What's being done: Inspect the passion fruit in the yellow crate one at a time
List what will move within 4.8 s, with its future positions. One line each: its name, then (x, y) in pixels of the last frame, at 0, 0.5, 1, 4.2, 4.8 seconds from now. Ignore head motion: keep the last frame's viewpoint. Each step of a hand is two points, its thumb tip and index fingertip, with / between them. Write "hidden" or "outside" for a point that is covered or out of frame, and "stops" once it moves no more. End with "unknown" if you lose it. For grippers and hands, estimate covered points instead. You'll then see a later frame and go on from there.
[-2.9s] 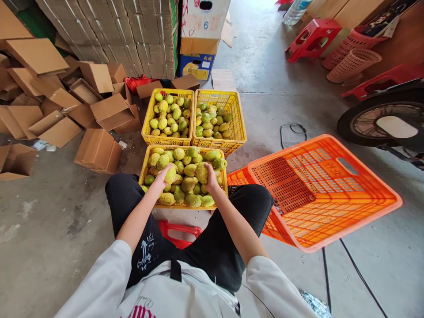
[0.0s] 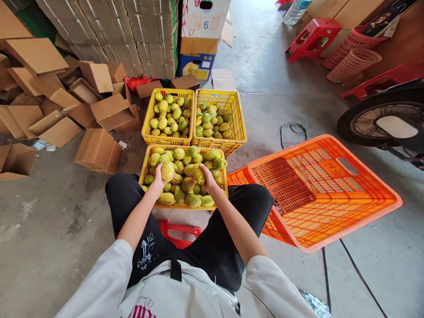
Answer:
left hand: (164, 161)/(168, 163) (174, 161)/(170, 164) unknown

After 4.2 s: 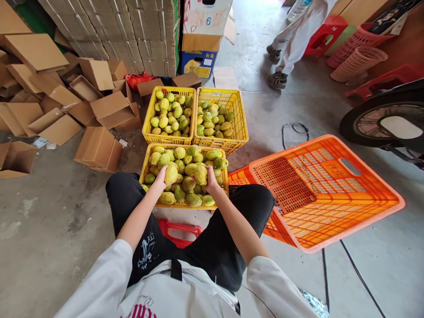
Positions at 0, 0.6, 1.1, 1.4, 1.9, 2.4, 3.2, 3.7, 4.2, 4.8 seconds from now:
right hand: (202, 164)/(196, 165) (198, 167)/(197, 167) (200, 164)/(197, 166) (194, 163)/(197, 166) (202, 165)/(197, 165) unknown

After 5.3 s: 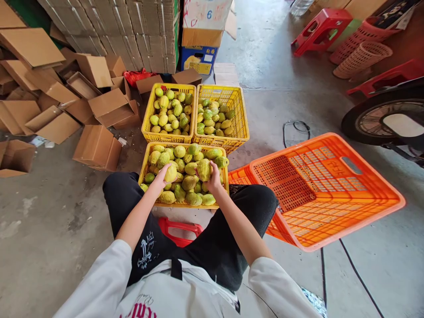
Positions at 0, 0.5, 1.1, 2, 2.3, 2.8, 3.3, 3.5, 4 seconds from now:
yellow oblong fruit: (170, 172) (170, 177) (169, 178) (173, 137) (174, 122) (166, 101) stops
right hand: (208, 157)/(203, 161) (202, 165)/(196, 166) (198, 151)/(194, 158) (192, 166)/(193, 169) (197, 165)/(196, 168) (197, 165)/(197, 167) (191, 175)/(193, 175) (192, 177)/(194, 176) (196, 182)/(196, 180)

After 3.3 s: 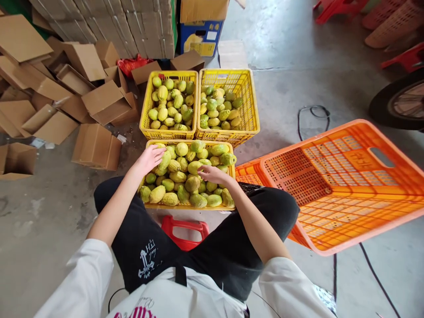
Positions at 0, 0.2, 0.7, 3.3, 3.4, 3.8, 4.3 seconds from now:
bumpy yellow fruit: (164, 161) (164, 161) (164, 161) (181, 160) stops
left hand: (162, 143)/(168, 145) (174, 158)/(171, 152) (175, 164)/(169, 150) (187, 142)/(187, 149) (187, 142)/(187, 149) (189, 146)/(188, 152) (186, 142)/(187, 149)
right hand: (194, 174)/(196, 173) (196, 176)/(197, 175) (199, 181)/(199, 178) (208, 150)/(204, 154) (209, 150)/(204, 154) (203, 152)/(203, 154) (206, 144)/(199, 151)

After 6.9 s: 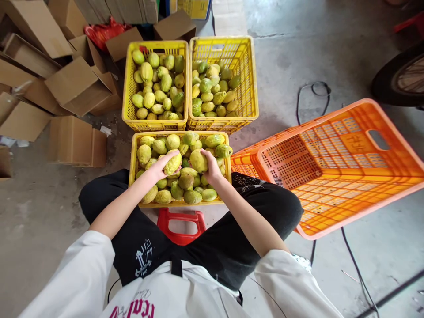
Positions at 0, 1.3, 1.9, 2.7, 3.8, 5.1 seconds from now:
left hand: (181, 150)/(180, 155) (173, 147)/(177, 150) (173, 150)/(180, 152) (172, 145)/(175, 148) (178, 151)/(173, 151) (176, 148)/(176, 153)
right hand: (198, 145)/(198, 150) (197, 142)/(191, 147) (196, 142)/(191, 146) (188, 148)/(191, 153) (186, 154)/(190, 156) unknown

